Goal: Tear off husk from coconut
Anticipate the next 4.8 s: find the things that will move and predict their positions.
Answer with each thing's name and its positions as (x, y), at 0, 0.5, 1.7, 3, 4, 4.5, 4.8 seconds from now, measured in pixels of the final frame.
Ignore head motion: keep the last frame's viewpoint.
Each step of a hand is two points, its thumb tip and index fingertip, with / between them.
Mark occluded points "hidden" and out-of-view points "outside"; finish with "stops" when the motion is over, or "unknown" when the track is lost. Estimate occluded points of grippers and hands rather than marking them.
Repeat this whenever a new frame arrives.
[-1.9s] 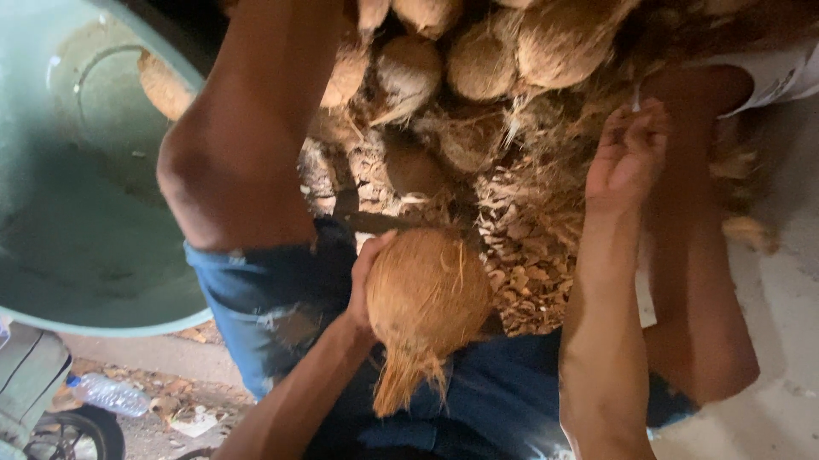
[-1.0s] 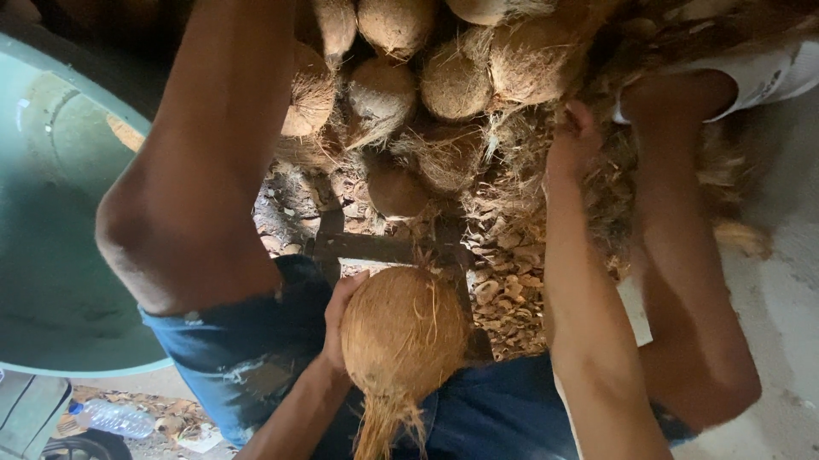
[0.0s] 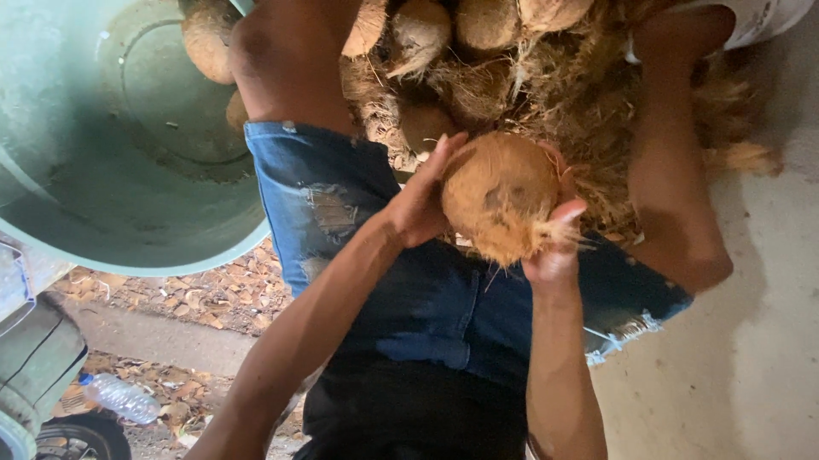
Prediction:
brown coconut with fibrous tuft: (500, 192) (485, 199) (481, 194) (481, 189) (484, 195) stops
left hand: (444, 137)/(470, 139) (458, 148)/(484, 150) (457, 145)/(485, 150) (455, 142)/(484, 146) (456, 151)/(493, 166) (461, 155)/(494, 158) (458, 154)/(494, 158)
right hand: (591, 206)/(552, 150) (530, 256)/(541, 178) (491, 240)/(480, 237) (544, 195)/(519, 205) (505, 235)/(470, 223) (495, 260)/(507, 234) (509, 264)/(511, 239)

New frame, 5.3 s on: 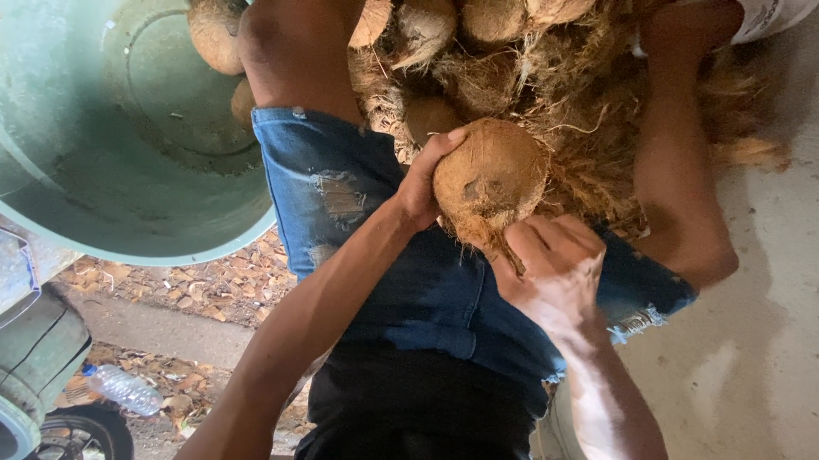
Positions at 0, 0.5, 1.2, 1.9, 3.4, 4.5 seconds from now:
brown coconut with fibrous tuft: (490, 176) (489, 175) (483, 167) (475, 155) (463, 158) (470, 160)
small clump of husk fibers: (502, 250) (504, 257) (506, 238) (526, 272) (610, 53) hidden
left hand: (464, 132)/(490, 138) (461, 131)/(486, 130) (447, 122)/(479, 116) (430, 116)/(461, 117) (429, 101)/(469, 122) (427, 108)/(468, 128)
right hand: (493, 229)/(506, 248) (477, 240)/(507, 263) (477, 251)/(515, 267) (510, 283)/(524, 297) (607, 54)/(600, 53) (580, 47)/(549, 41)

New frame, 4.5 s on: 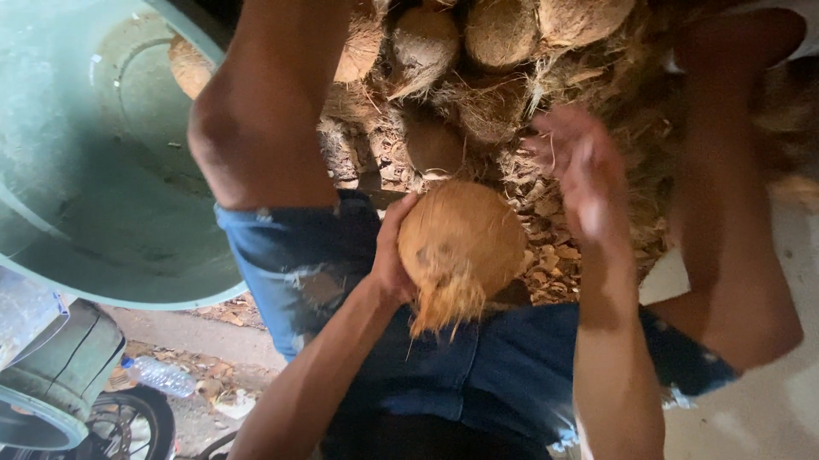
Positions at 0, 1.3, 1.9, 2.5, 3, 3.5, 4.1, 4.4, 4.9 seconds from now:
brown coconut with fibrous tuft: (461, 244) (463, 314) (464, 326) (466, 313) (467, 300) (467, 302) (469, 319) stops
left hand: (412, 194)/(461, 201) (426, 244)/(469, 217) (441, 274)/(485, 256) (441, 248)/(482, 240) (439, 233)/(475, 216) (442, 236)/(480, 221) (448, 260)/(488, 258) (443, 232)/(486, 231) (450, 241)/(488, 233)
right hand: (583, 148)/(554, 112) (497, 415)/(506, 345) (453, 402)/(442, 403) (449, 394)/(446, 378) (466, 365)/(463, 347) (466, 374)/(463, 353) (455, 368)/(447, 377) (457, 383)/(452, 358) (493, 381)/(473, 353)

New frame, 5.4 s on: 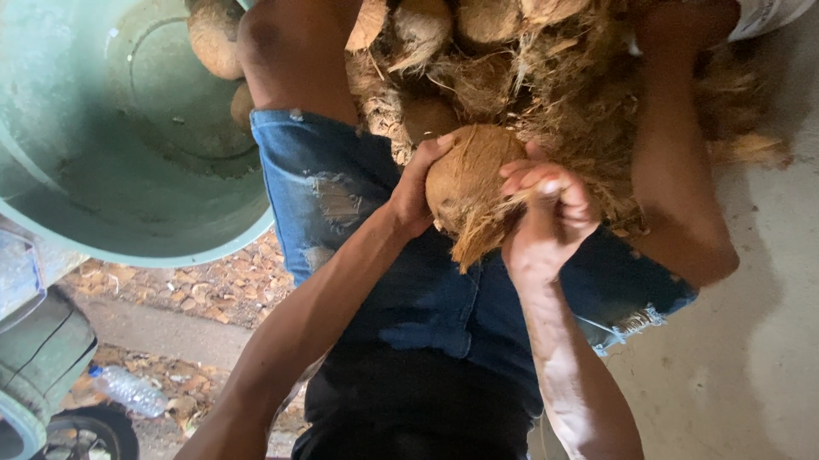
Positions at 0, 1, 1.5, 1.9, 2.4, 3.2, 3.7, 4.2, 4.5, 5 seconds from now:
brown coconut with fibrous tuft: (477, 184) (460, 174) (451, 178) (447, 200) (457, 194) (481, 142) (536, 181) (495, 217) (465, 170) (470, 173)
short strip of husk fibers: (518, 198) (622, 113) (633, 52) (613, 22) (592, 31) hidden hidden hidden hidden hidden
left hand: (451, 136)/(480, 139) (434, 169)/(418, 116) (422, 151)/(424, 125) (412, 143)/(438, 148) (425, 125)/(465, 144) (422, 104)/(470, 114) (460, 160)/(500, 163) (468, 165)/(498, 177) (433, 128)/(467, 141) (443, 123)/(472, 134)
right hand: (555, 180)/(521, 191) (646, 118)/(601, 128) (614, 70)/(637, 55) (606, 42)/(616, 39) (587, 41)/(597, 38) (564, 164)/(525, 92) (545, 264)/(597, 121) (511, 276)/(528, 131) (487, 238)/(502, 194) (479, 225)/(475, 215)

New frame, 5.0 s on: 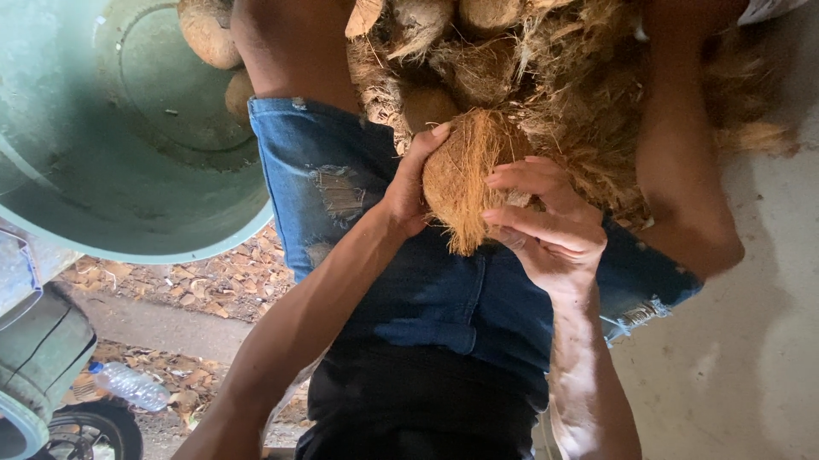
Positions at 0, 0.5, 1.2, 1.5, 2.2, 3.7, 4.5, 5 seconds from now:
long strip of husk fibers: hidden hidden (524, 166) (531, 165) hidden (509, 151) (555, 129) (580, 136)
left hand: (447, 121)/(476, 130) (458, 129)/(484, 141) (454, 122)/(483, 136) (458, 122)/(488, 135) (441, 112)/(475, 126) (438, 118)/(472, 127) (432, 106)/(473, 117) (440, 120)/(475, 129)
right hand: (488, 229)/(483, 219) (523, 181)/(511, 175) (532, 168)/(511, 172) (554, 159)/(528, 170) (497, 194)/(506, 163) (506, 164)/(491, 158) (559, 133)/(534, 136) (584, 138)/(555, 145)

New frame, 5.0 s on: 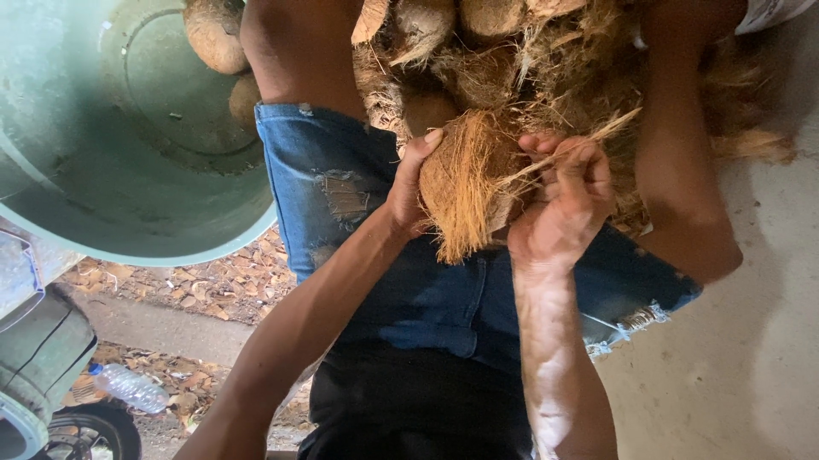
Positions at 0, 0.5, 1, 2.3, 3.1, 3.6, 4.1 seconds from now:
long strip of husk fibers: (582, 143) (625, 112) (609, 90) (750, 135) (606, 51) hidden hidden
left hand: (444, 126)/(478, 134) (450, 135)/(480, 140) (449, 138)/(478, 146) (420, 121)/(461, 122) (431, 144)/(455, 122) (420, 135)/(456, 144) (427, 124)/(463, 129)
right hand: (586, 145)/(558, 152) (628, 125)/(592, 136) (613, 107)/(580, 124) (711, 140)/(716, 143) (599, 64)/(594, 68) (559, 71)/(560, 63) (563, 70)/(565, 64)

